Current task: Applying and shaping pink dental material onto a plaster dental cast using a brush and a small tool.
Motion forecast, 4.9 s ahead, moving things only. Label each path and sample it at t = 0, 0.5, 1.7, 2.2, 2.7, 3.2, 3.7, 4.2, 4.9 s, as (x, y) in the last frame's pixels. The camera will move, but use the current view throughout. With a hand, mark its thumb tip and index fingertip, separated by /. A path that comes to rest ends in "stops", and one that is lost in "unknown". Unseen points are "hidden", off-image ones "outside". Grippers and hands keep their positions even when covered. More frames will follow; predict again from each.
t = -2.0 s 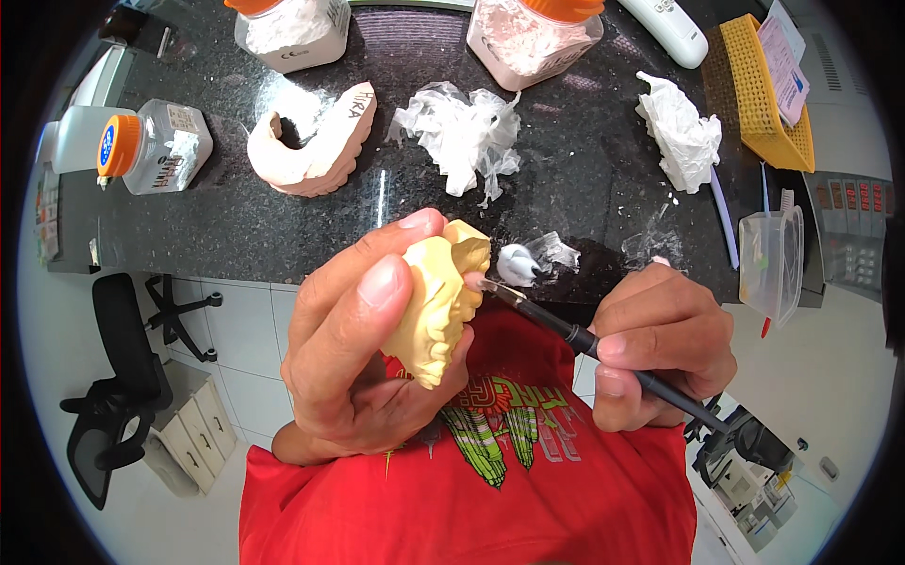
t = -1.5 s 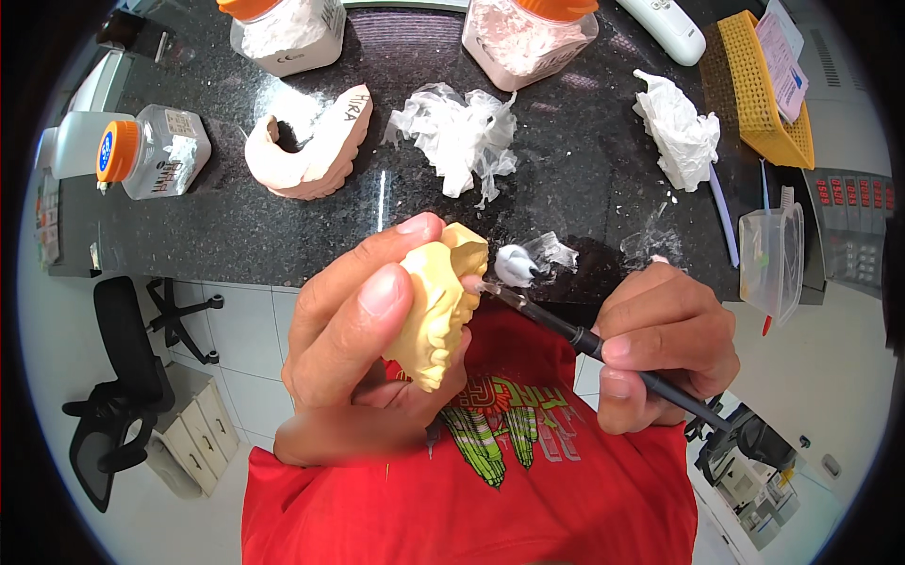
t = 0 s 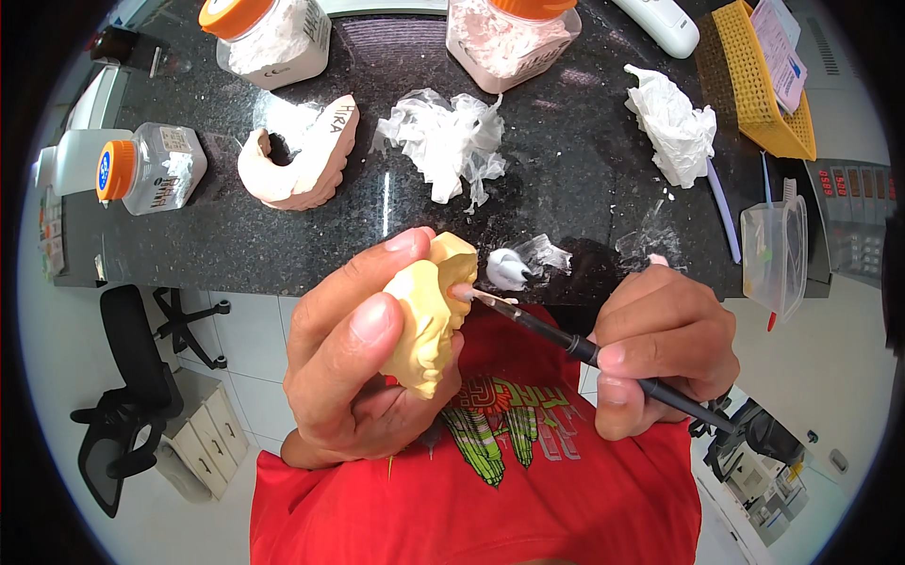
yellow plaster dental cast: (428, 312) (427, 313) (404, 309) (404, 308) (403, 305) (392, 284) (415, 297) stops
black-handled brush: (605, 360) hidden (640, 350) (639, 350) (641, 348) (639, 336) (604, 355) stops
left hand: (459, 306)/(375, 292) (473, 331)/(367, 303) (446, 321)/(310, 273) (445, 320)/(308, 269) (454, 328)/(293, 256) (449, 342)/(300, 207) (450, 328)/(340, 245) (447, 316)/(355, 249) (446, 317)/(352, 250)

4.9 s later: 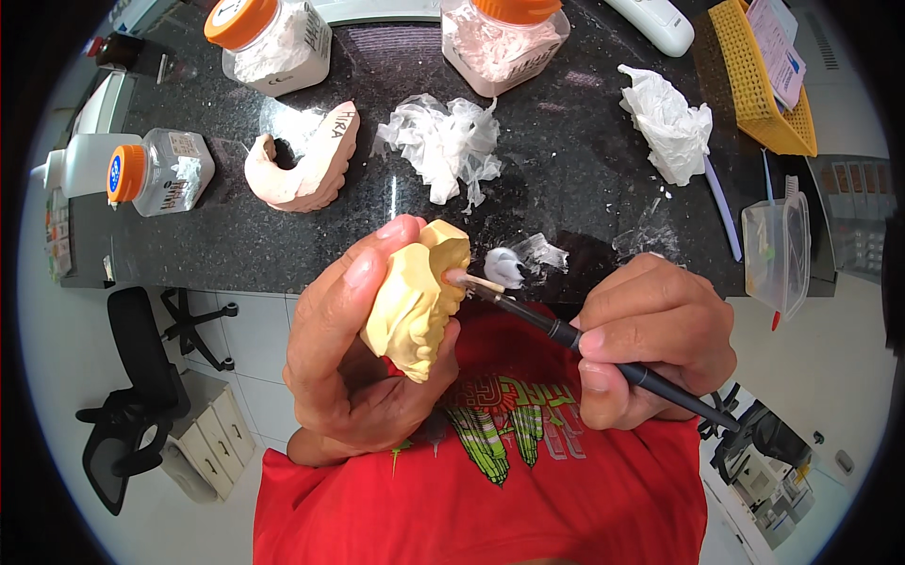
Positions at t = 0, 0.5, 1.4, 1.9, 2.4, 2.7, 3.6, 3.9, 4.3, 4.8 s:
black-handled brush: (601, 353) (600, 355) (594, 359) (595, 365) (595, 364) (596, 366) (598, 367) (598, 368) (613, 356) (634, 338)
left hand: (448, 315)/(356, 248) (454, 330)/(350, 250) (436, 310)/(358, 290) unknown
right hand: (580, 347)/(594, 336) (577, 346)/(593, 339) (568, 357)/(592, 342) (563, 364)/(586, 346) (559, 361)/(587, 344) (564, 363)/(590, 343) (570, 361)/(590, 349) (575, 361)/(595, 347) unknown

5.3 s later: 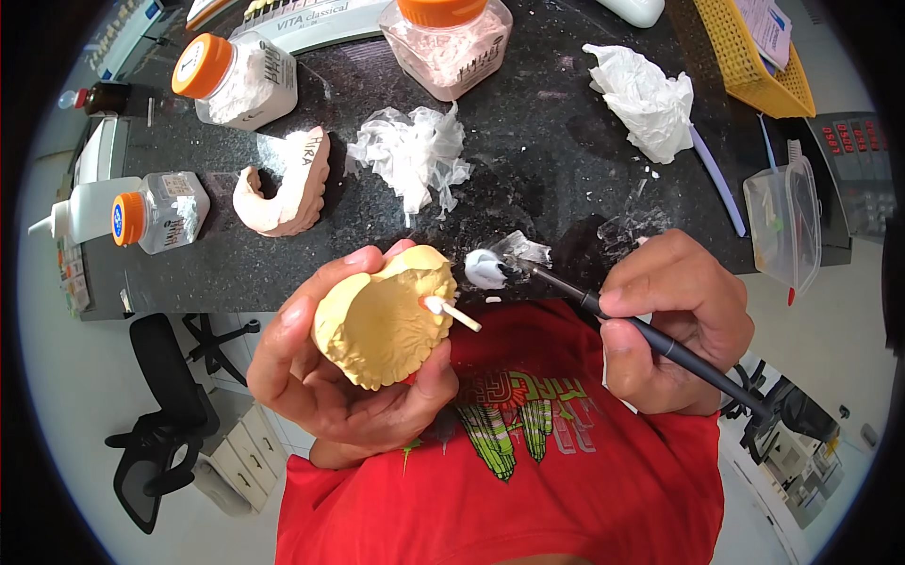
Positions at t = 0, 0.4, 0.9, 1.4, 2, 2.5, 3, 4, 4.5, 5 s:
yellow plaster dental cast: (386, 316) (375, 310) (376, 308) (375, 317) (393, 324) (409, 327) stops
black-handled brush: (636, 328) (636, 333) (634, 335) (634, 338) (621, 334) (584, 352) stops
left hand: (459, 336)/(285, 301) (455, 350)/(269, 265) (454, 346)/(272, 264) (448, 343)/(270, 301) (448, 318)/(319, 356) (450, 301)/(358, 373) (451, 304)/(361, 375) (454, 306)/(360, 377) (452, 309)/(371, 376) (453, 314)/(368, 384)
right hand: (601, 316)/(617, 300) (597, 318)/(606, 302) (585, 317)/(601, 303) (594, 316)/(601, 305) (600, 342)/(608, 321) (571, 373)/(589, 350) (570, 371)/(585, 353) (573, 375)/(590, 351) (575, 369)/(590, 351) (571, 368)/(582, 354)

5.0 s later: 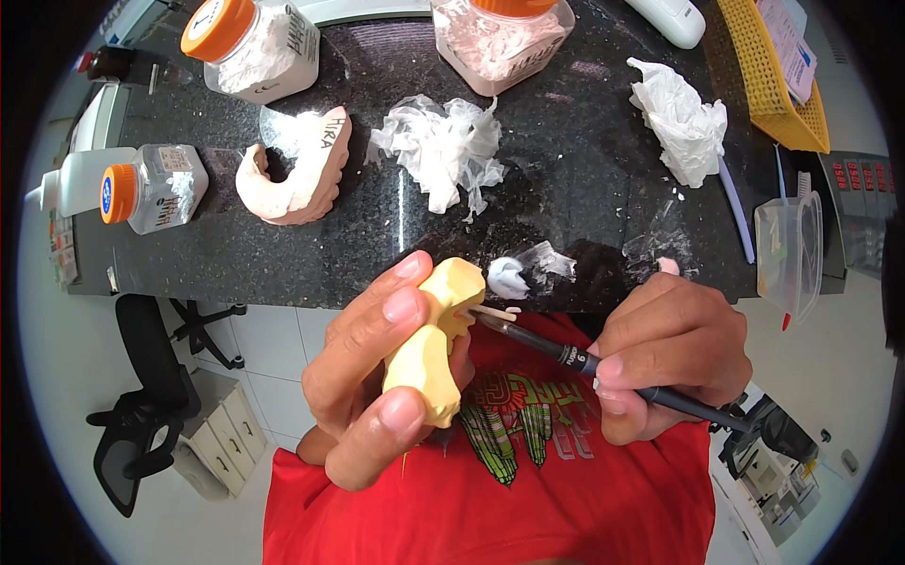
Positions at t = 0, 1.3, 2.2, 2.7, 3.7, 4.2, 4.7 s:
yellow plaster dental cast: (434, 339) (428, 337) (434, 337) (431, 326) (417, 328) (418, 338) (465, 335)
black-handled brush: (605, 371) (612, 366) (609, 372) (619, 364) (813, 407) (735, 184) (791, 264)
crumpled white paper tissue: (680, 121) (680, 121) (680, 121) (680, 121) (680, 121) (678, 122) (682, 205)
left hand: (469, 318)/(397, 399) (469, 311)/(386, 390) (465, 322)/(399, 388) (475, 319)/(366, 352) (458, 339)/(315, 305) (487, 405)/(267, 231) (474, 441)/(392, 192)
right hand: (589, 382)/(607, 370) (598, 378)/(616, 365) (589, 376)/(607, 367) (605, 375)/(625, 365) (771, 373)/(777, 299) (677, 150)/(702, 112) (670, 179)/(721, 175)

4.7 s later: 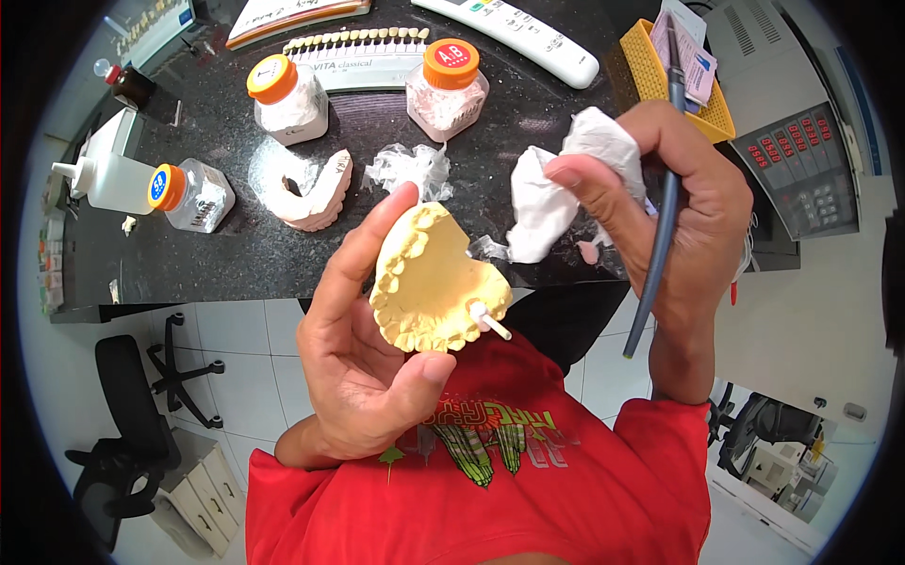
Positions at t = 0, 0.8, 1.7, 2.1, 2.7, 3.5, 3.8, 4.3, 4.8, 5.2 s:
yellow plaster dental cast: (436, 281) (439, 289) (449, 288) (441, 284) (423, 294) (386, 267) (377, 284) (340, 279) (344, 272) (365, 277)
black-handled brush: (669, 201) (598, 243) (597, 251) (599, 249) (721, 166) outside outside (526, 253) (544, 259) (549, 276)
crumpled white paper tissue: (568, 181) (512, 264) (515, 271) (512, 262) (624, 102) (617, 109) stops
left hand: (449, 363)/(385, 197) (466, 372)/(424, 202) (470, 368)/(434, 204) (472, 362)/(420, 204) (461, 331)/(359, 245) (439, 313)/(323, 223) (430, 335)/(308, 228) (391, 320)/(268, 244) (402, 302)/(274, 245) (405, 295)/(303, 282)
right hand: (560, 169)/(598, 159) (525, 322)/(501, 292) (538, 330)/(497, 305) (528, 332)/(503, 294) (665, 90)/(660, 74) outside outside (499, 250)/(502, 224) (533, 257)/(523, 236) (528, 284)/(521, 252)

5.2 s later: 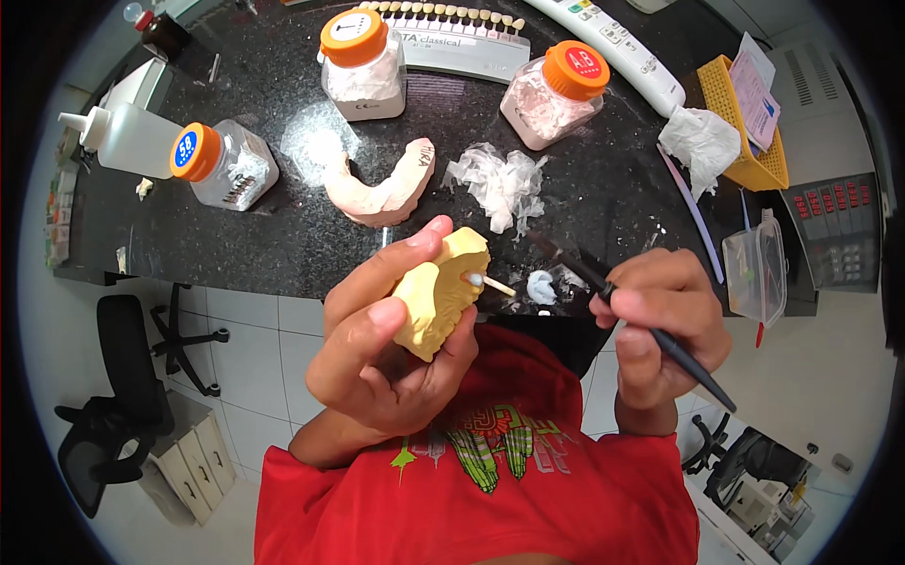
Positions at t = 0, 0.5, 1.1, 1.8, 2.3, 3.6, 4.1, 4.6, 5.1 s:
yellow plaster dental cast: (440, 290) (445, 286) (445, 274) (446, 275) (453, 278) (467, 290) stops
black-handled brush: (636, 315) (640, 330) (645, 342) (644, 339) (646, 337) (610, 337) stops
left hand: (470, 308)/(381, 299) (496, 320)/(379, 274) (489, 309)/(366, 202) (494, 319)/(358, 219) (488, 323)/(400, 239) (490, 313)/(457, 286) (487, 315)/(458, 289) unknown
right hand: (611, 318)/(616, 288) (604, 342)/(629, 312) (609, 333)/(628, 318) (609, 335)/(623, 317) (615, 350)/(637, 318) (587, 350)/(612, 327) (585, 351)/(609, 328) (588, 352)/(610, 329) (590, 344)/(612, 325)

